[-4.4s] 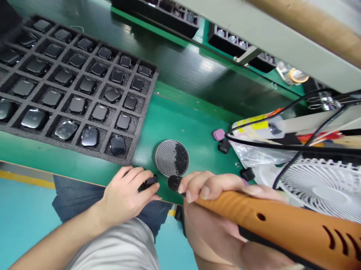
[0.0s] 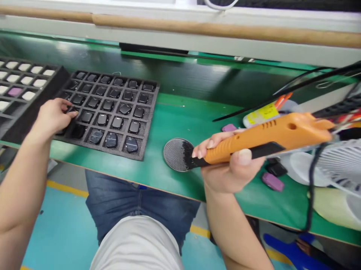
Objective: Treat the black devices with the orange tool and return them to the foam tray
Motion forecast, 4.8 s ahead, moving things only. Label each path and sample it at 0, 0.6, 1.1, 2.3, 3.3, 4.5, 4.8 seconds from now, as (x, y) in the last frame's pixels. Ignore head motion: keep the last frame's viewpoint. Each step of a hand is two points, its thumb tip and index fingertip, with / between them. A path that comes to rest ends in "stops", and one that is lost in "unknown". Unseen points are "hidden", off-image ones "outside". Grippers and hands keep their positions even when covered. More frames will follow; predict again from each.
orange electric screwdriver: (262, 140) (293, 124) (299, 123) (325, 126) (318, 126) (330, 126) (323, 126)
black smartwatch body: hidden (161, 165) (186, 168) (185, 158) (193, 166) (180, 157) (184, 155)
right hand: (240, 149)/(236, 136) (319, 119)/(250, 132) (349, 138)/(273, 118) outside/(284, 122) (354, 132)/(279, 121) (355, 136)/(286, 121) (334, 129)/(279, 123)

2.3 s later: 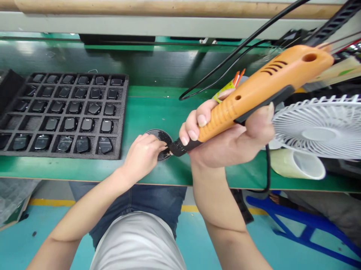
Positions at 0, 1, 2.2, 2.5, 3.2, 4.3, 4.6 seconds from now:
orange electric screwdriver: (254, 96) (250, 97) (259, 96) (255, 96) (237, 95) (251, 127) (231, 136)
black smartwatch body: (161, 148) (165, 155) (155, 148) (161, 145) (151, 158) (154, 159) (144, 167)
left hand: (161, 144)/(165, 146) (164, 157)/(172, 156) (158, 148)/(162, 146) (162, 144)/(164, 144) (159, 160)/(155, 160) (158, 165)/(162, 158) (141, 180)/(149, 173)
right hand: (281, 94)/(226, 98) (274, 98)/(222, 98) (274, 101)/(230, 97) (260, 98)/(226, 99) (195, 112)/(211, 109) (240, 143)/(221, 123) (216, 154)/(204, 132)

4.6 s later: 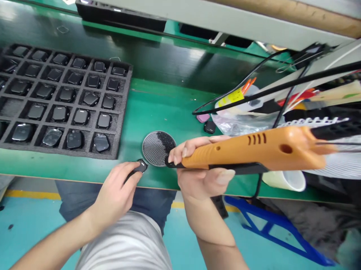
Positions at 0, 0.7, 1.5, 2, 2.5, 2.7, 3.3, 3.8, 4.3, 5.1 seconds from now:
orange electric screwdriver: (245, 151) (213, 154) (211, 166) (199, 164) (190, 165) (190, 165) (178, 167) (192, 164) (218, 157) (212, 159)
black smartwatch body: (139, 167) (140, 169) (140, 173) (140, 172) (141, 173) stops
left hand: (134, 180)/(144, 174) (140, 177)/(145, 170) (145, 179)/(150, 172) (143, 178)/(149, 173) (143, 179)/(149, 173) (144, 178)/(149, 171) (144, 178)/(149, 172) (147, 178)/(149, 170) (150, 182)/(149, 172) (148, 183)/(151, 174)
right hand: (227, 171)/(211, 140) (208, 173)/(189, 145) (266, 196)/(194, 151) (252, 206)/(178, 151) (222, 190)/(173, 153) (215, 183)/(173, 153) (194, 193)/(163, 152) (194, 191)/(169, 151) (215, 182)/(190, 148) (218, 180)/(188, 150)

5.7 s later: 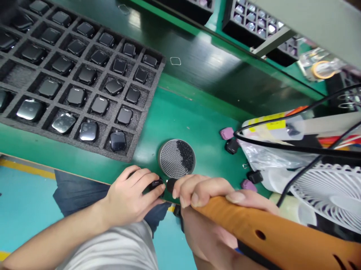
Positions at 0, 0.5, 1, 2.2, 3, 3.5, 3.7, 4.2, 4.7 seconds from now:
orange electric screwdriver: (268, 234) (254, 232) (264, 232) (297, 226) (262, 230) (248, 232) (265, 233) (292, 215) (286, 214)
left hand: (162, 196)/(162, 186) (162, 196)/(162, 187) (162, 195)/(162, 186) (155, 191)/(163, 187) (159, 193)/(163, 188) (159, 191)/(163, 187) (160, 191)/(164, 187) (158, 193)/(160, 183) (157, 195)/(162, 185)
right hand: (283, 265)/(235, 200) outside/(223, 199) outside/(223, 195) (319, 262)/(255, 194) (275, 264)/(229, 197) outside/(217, 197) outside/(224, 197) (288, 245)/(238, 184) (288, 246)/(238, 185)

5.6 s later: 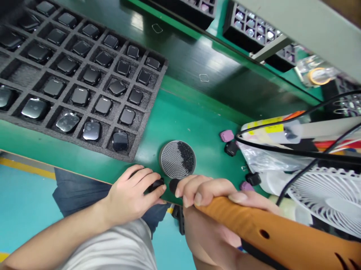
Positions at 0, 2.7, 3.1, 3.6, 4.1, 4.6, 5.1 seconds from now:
orange electric screwdriver: (272, 233) (297, 212) (290, 207) (313, 239) (281, 228) (281, 233) (282, 237)
black smartwatch body: (155, 184) (15, 72) stops
black smartwatch body: (54, 86) (82, 123) (151, 178) (151, 181) (151, 182) (151, 181) (154, 180)
left hand: (164, 198)/(163, 188) (90, 124)/(78, 102) (150, 180)/(157, 177) (155, 188)/(162, 185) (154, 188)/(162, 185) (158, 190)/(161, 183) (157, 182)/(160, 181)
right hand: (289, 269)/(237, 201) (281, 238)/(249, 179) (272, 229)/(242, 176) outside/(262, 196) outside/(237, 187) outside/(246, 197) outside/(255, 202)

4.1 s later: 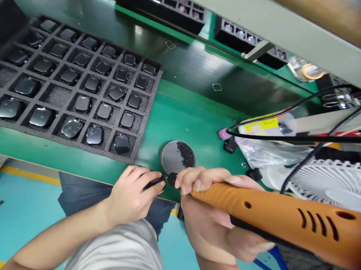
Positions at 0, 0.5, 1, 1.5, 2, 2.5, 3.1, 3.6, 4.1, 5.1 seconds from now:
orange electric screwdriver: (271, 214) (271, 219) (273, 222) (274, 225) (266, 219) (247, 214) (240, 213) (284, 201) (283, 205) (252, 217)
left hand: (156, 188)/(164, 185) (160, 190)/(164, 183) (159, 182)/(162, 181) (159, 181)/(161, 182) (161, 191)/(164, 186) (157, 187)/(164, 185) (158, 187)/(165, 185) (160, 192)/(163, 184) (160, 194)/(165, 186) (164, 194)/(165, 186)
right hand: (280, 251)/(231, 181) (318, 257)/(240, 189) (307, 260)/(248, 193) outside/(246, 194) (305, 257)/(243, 192) (282, 252)/(222, 185) (260, 247)/(207, 181) (279, 223)/(241, 174) (305, 237)/(246, 181) (262, 234)/(225, 192)

